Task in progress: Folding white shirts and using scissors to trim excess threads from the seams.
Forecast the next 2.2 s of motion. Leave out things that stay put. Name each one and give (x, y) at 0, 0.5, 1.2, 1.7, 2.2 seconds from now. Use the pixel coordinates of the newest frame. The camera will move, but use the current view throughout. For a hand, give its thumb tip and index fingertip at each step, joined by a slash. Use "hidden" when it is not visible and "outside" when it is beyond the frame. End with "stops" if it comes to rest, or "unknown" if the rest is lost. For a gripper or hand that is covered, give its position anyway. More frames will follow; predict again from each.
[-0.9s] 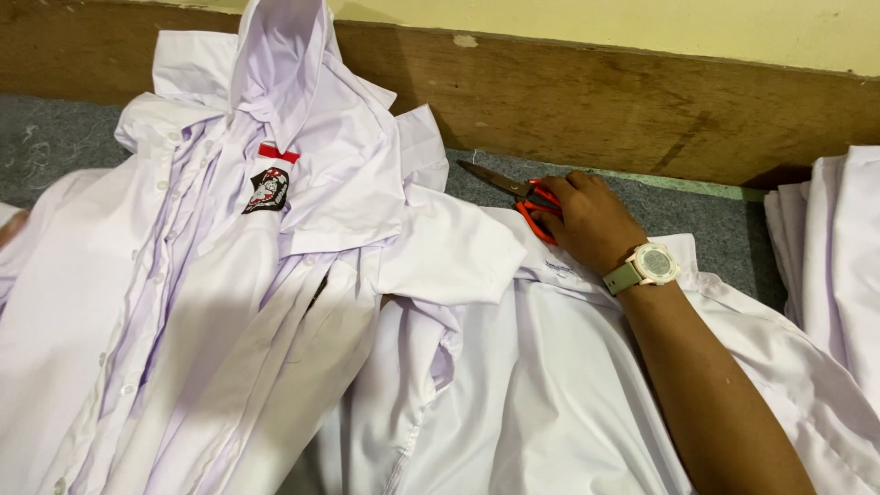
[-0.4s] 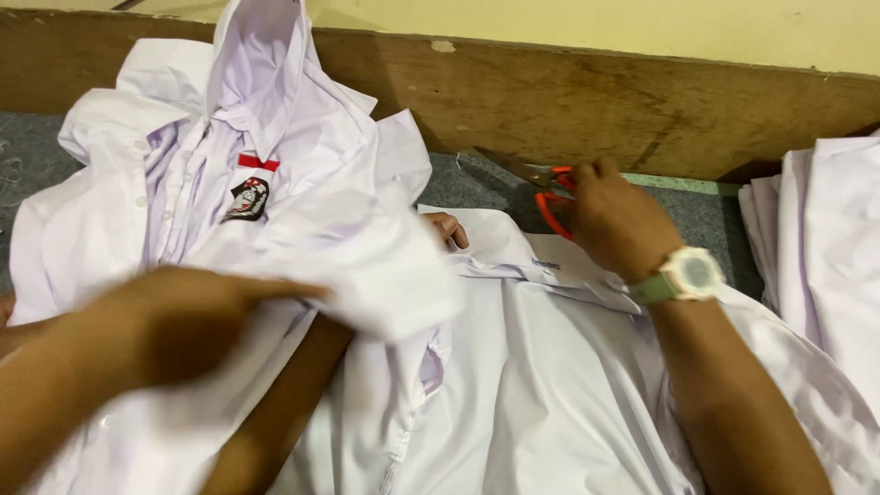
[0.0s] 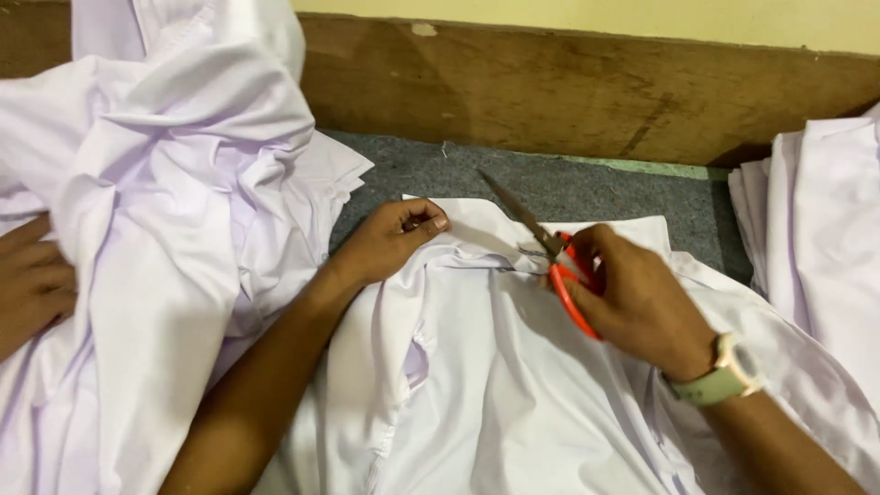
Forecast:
red-handled scissors: (553, 249) (549, 265) (541, 267) (555, 262) (593, 248)
white collared shirt with neck label: (523, 364) (508, 363) (504, 359) (512, 365) (526, 361)
left hand: (441, 221)/(445, 230) (419, 239)/(412, 230) (398, 198)/(388, 192) (432, 333)/(448, 235) (474, 347)/(496, 316)
right hand: (557, 275)/(575, 255) (551, 296)/(573, 261) (545, 293)/(567, 257) (562, 289)/(583, 252) (581, 269)/(605, 249)

